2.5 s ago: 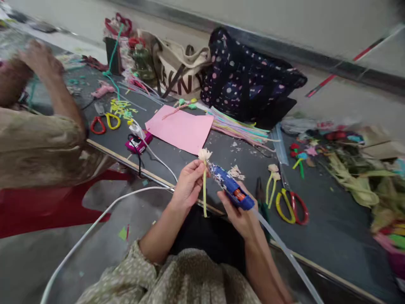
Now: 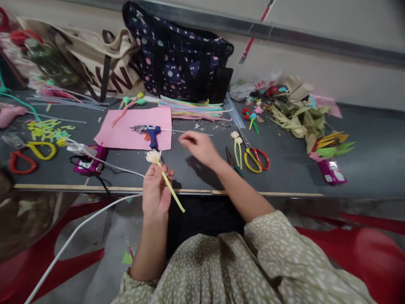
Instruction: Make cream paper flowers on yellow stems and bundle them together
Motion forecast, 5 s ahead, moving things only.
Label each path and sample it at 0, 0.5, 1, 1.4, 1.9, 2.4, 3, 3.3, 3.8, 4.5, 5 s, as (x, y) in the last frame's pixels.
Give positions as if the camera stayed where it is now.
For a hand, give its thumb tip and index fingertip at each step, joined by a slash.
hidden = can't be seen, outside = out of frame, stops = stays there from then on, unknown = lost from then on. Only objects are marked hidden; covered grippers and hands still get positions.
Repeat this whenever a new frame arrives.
cream paper flower on yellow stem: (161, 170) (194, 169) (199, 170) (204, 173) (205, 173) (206, 172) (206, 171) (208, 162) (212, 159) (222, 154) (221, 152)
left hand: (161, 165)/(161, 167) (194, 164)/(193, 165) (200, 164)/(200, 165) (206, 165)/(205, 167) (208, 165)/(207, 168) (209, 165)/(207, 168) (208, 165)/(207, 168) (209, 163)/(204, 163) (213, 162)/(210, 162) (223, 157)/(219, 156) (223, 155)/(221, 157)
right hand: (182, 141)/(181, 142) (223, 165)/(224, 167) (217, 156)/(216, 158) (210, 154)/(209, 154) (210, 154)/(209, 153) (210, 153)/(209, 152) (220, 144)/(217, 143) (222, 156)/(221, 155) (230, 156)/(230, 156) (220, 170)/(217, 172) (227, 168)/(222, 165)

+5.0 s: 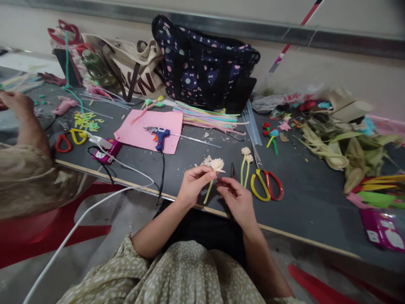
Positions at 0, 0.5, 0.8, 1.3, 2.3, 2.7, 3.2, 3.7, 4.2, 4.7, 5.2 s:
cream paper flower on yellow stem: (215, 170) (207, 166) (205, 172) (200, 174) (207, 178) (209, 182) (210, 183) (187, 176) (175, 174) stops
green-handled pliers: (233, 174) (233, 174) (244, 196) (234, 215) (245, 179) (240, 175) (240, 174) (225, 199) (224, 196) (214, 192) (216, 203)
left hand: (216, 174)/(215, 175) (207, 172)/(206, 170) (204, 174)/(204, 171) (201, 173)/(202, 171) (207, 176)/(209, 179) (210, 179)/(211, 185) (211, 180)/(212, 185) (187, 169)/(190, 174) (175, 164)/(178, 171) (176, 168)/(177, 173) (177, 170)/(179, 173)
right hand: (221, 188)/(219, 183) (226, 204)/(240, 188) (241, 204)/(246, 189) (232, 237)/(224, 202) (222, 184)/(231, 171) (220, 177)/(229, 168) (221, 174)/(229, 166) (225, 204)/(228, 192) (226, 203)/(230, 189) (220, 194)/(221, 182) (202, 188)/(199, 181)

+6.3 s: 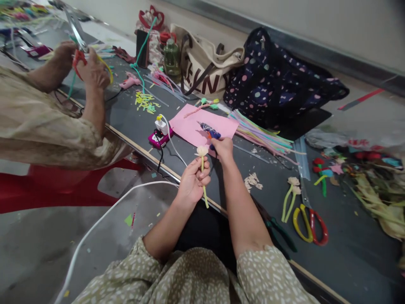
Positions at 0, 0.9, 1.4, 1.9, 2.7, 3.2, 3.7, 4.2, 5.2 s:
cream paper flower on yellow stem: (202, 163) (206, 163) (216, 167) (232, 165) (243, 165) (248, 166) (251, 166) (250, 166) (239, 162)
blue hot glue gun: (211, 133) (217, 129) (307, 159) (298, 187) (274, 193) (278, 193) (281, 194) (282, 195) (276, 191)
left hand: (204, 159)/(206, 160) (204, 158)/(209, 160) (209, 154)/(220, 164) (231, 163)/(235, 165) (241, 166)/(243, 170) (244, 169)/(245, 171) (246, 169)/(248, 172) (246, 169)/(248, 172) (233, 165)/(238, 168)
right hand: (211, 138)/(215, 140) (216, 136)/(215, 142) (278, 162)/(276, 162) (281, 200)/(277, 192) (261, 199)/(267, 195) (263, 200)/(266, 196) (265, 202)/(268, 199) (265, 203)/(268, 201) (263, 199)/(267, 197)

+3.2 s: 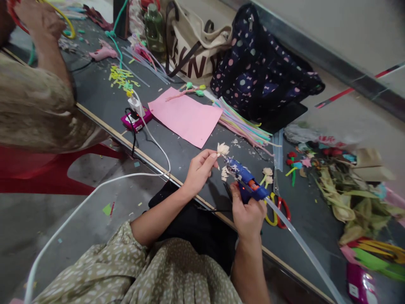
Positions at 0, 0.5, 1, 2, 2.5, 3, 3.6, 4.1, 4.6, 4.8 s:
cream paper flower on yellow stem: (221, 152) (223, 152) (223, 152) (211, 147) (176, 148) (180, 148) (226, 161) (239, 170) (241, 173) (235, 173)
blue hot glue gun: (247, 180) (250, 182) (251, 182) (247, 178) (195, 117) (188, 122) stops
left hand: (216, 155)/(219, 158) (218, 155)/(221, 159) (217, 155)/(221, 159) (204, 150)/(211, 154) (162, 147)/(178, 149) (181, 150)/(186, 148) (223, 166)/(223, 168) (235, 175)/(234, 177) (238, 179)/(236, 180) (237, 175)/(234, 177)
right hand: (232, 186)/(237, 183) (234, 188)/(239, 187) (234, 189)/(238, 188) (232, 185)/(238, 184) (185, 122)/(189, 125) (191, 125)/(195, 123) (229, 173)/(232, 171) (250, 176)/(248, 177) (253, 176)/(250, 178) (258, 176)/(257, 174)

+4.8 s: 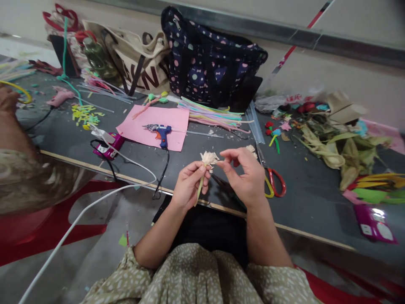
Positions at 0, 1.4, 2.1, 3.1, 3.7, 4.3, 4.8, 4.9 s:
cream paper flower on yellow stem: (206, 165) (212, 168) (205, 161) (200, 160) (201, 161) (205, 164) stops
green-handled pliers: hidden (230, 188) (241, 194) (218, 207) (217, 211) stops
left hand: (207, 167)/(208, 169) (214, 173)/(212, 169) (208, 166)/(204, 166) (204, 163)/(199, 165) (205, 164)/(200, 166) (206, 168)/(204, 166) stops
right hand: (222, 162)/(223, 160) (232, 180)/(227, 176) (246, 194)/(236, 186) (223, 222)/(210, 202) (223, 220)/(207, 215) (224, 222)/(208, 214) (224, 220)/(212, 212) (222, 220)/(212, 213)

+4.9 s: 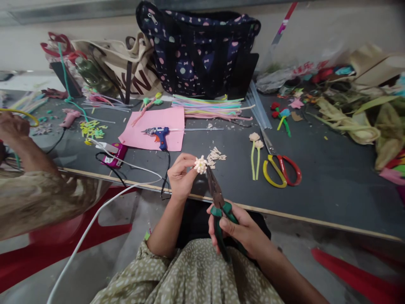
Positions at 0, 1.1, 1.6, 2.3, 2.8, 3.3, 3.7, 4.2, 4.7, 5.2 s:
green-handled pliers: (220, 208) (223, 206) (223, 205) (227, 210) (227, 212) (228, 213) (225, 212) (222, 207) (230, 211) (227, 211)
left hand: (201, 167)/(200, 166) (202, 166)/(201, 166) (201, 166)/(201, 166) (203, 166)/(201, 165) (205, 169)/(204, 170) (206, 172)/(204, 172) (205, 171)/(205, 173) (204, 171)/(203, 171) stops
right hand: (220, 219)/(212, 212) (221, 216)/(215, 211) (221, 213)/(218, 211) (229, 224)/(218, 214) (234, 226)/(218, 219) (234, 227)/(218, 221) (229, 227)/(217, 218) (220, 214)/(217, 210) (229, 221)/(219, 212) (228, 224)/(218, 216)

